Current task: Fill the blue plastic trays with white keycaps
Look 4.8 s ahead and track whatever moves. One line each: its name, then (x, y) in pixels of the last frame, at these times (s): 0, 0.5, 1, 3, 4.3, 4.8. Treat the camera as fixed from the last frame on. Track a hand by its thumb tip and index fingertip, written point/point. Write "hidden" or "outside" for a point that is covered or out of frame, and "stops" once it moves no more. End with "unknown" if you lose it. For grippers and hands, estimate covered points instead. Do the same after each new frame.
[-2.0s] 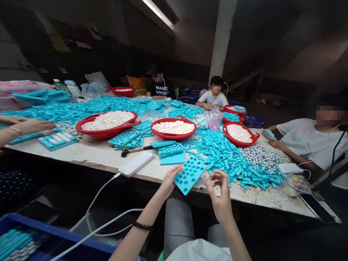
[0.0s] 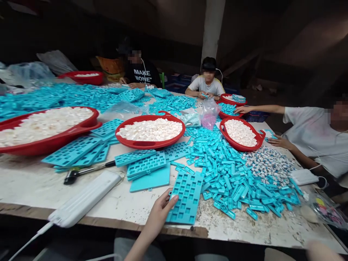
blue plastic tray: (185, 196) (185, 199) (184, 192) (184, 237) (189, 231) (190, 227)
left hand: (178, 196)/(179, 191) (180, 197)/(183, 191) (180, 196)/(181, 189) (191, 214)/(190, 207) (189, 221)/(192, 214) (186, 221)/(191, 207)

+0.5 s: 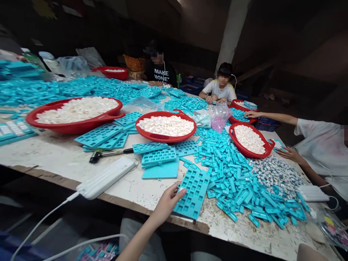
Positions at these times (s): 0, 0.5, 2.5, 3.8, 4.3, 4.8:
blue plastic tray: (192, 193) (192, 186) (187, 227) (193, 223) (194, 219) (193, 215)
left hand: (188, 190)/(190, 185) (188, 188)/(188, 184) (196, 208)/(195, 202) (194, 213)/(197, 208) (191, 212)/(197, 202) (189, 203)/(190, 192)

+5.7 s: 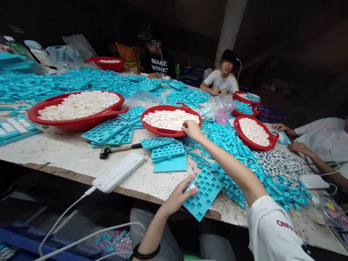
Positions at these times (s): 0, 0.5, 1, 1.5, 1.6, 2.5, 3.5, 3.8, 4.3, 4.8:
blue plastic tray: (202, 194) (203, 196) (201, 203) (200, 205) (200, 205) (199, 209) (200, 209) (199, 207) (203, 199) (203, 198)
white keycap: (184, 125) (197, 158) (199, 184) (200, 186) (200, 187) hidden hidden hidden hidden hidden
left hand: (199, 188)/(201, 181) (200, 190)/(204, 181) (203, 195)/(208, 182) (205, 195)/(209, 183) (205, 195)/(209, 184) (206, 187)/(206, 191) (207, 189)/(206, 191) (206, 188)/(207, 186) (205, 185)/(203, 182) (205, 186)/(203, 183)
right hand: (184, 128)/(182, 128) (196, 157)/(196, 156) (203, 186)/(199, 179) (204, 189)/(198, 182) (204, 189)/(199, 183) (202, 191)/(196, 181) (201, 192)/(197, 188) (202, 191)/(197, 187) (241, 164)/(236, 161) (260, 157)/(259, 156)

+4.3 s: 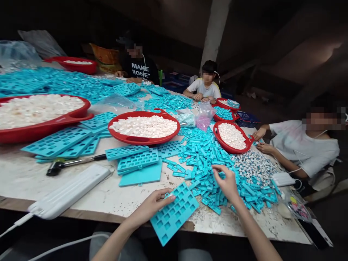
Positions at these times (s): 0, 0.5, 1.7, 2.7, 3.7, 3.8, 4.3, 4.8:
blue plastic tray: (174, 213) (174, 212) (172, 223) (173, 222) (174, 223) stops
white keycap: hidden hidden hidden hidden hidden hidden (165, 133) (181, 198)
left hand: (176, 196)/(177, 193) (175, 198)/(177, 195) (178, 203)/(181, 201) (178, 200)/(179, 207) (176, 202)/(175, 210) (176, 203)/(175, 209) (176, 204)/(176, 209) (180, 211)/(183, 202)
right hand: (215, 171)/(211, 168) (237, 162)/(237, 161) (179, 201)/(174, 200) (180, 202)/(173, 200) (165, 139)/(160, 137) (164, 133)/(160, 131) (164, 136)/(161, 133) (180, 202)/(179, 197)

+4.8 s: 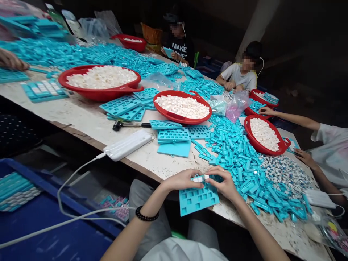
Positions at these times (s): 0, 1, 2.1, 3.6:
white keycap: (200, 179) hidden hidden (193, 192)
white keycap: (207, 177) hidden (202, 180) (200, 190)
left hand: (205, 187)/(206, 180) (208, 181)/(206, 186) (205, 186)/(206, 183) (210, 190)/(210, 181)
right hand: (206, 179)/(205, 175) (205, 184)/(202, 179) (202, 182)/(198, 180) (204, 189)/(201, 175)

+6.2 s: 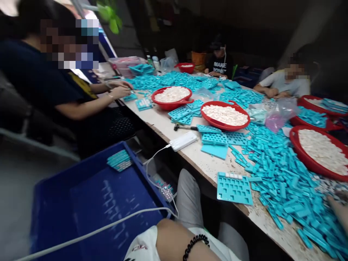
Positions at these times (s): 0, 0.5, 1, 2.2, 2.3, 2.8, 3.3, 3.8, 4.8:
blue plastic tray: (234, 188) (233, 186) (229, 187) (226, 190) (225, 189) (226, 188) (226, 187) (222, 187) (229, 185)
white keycap: (236, 176) hidden hidden hidden hidden hidden hidden (221, 175) hidden
white keycap: (240, 177) hidden hidden hidden hidden hidden hidden (225, 177) hidden

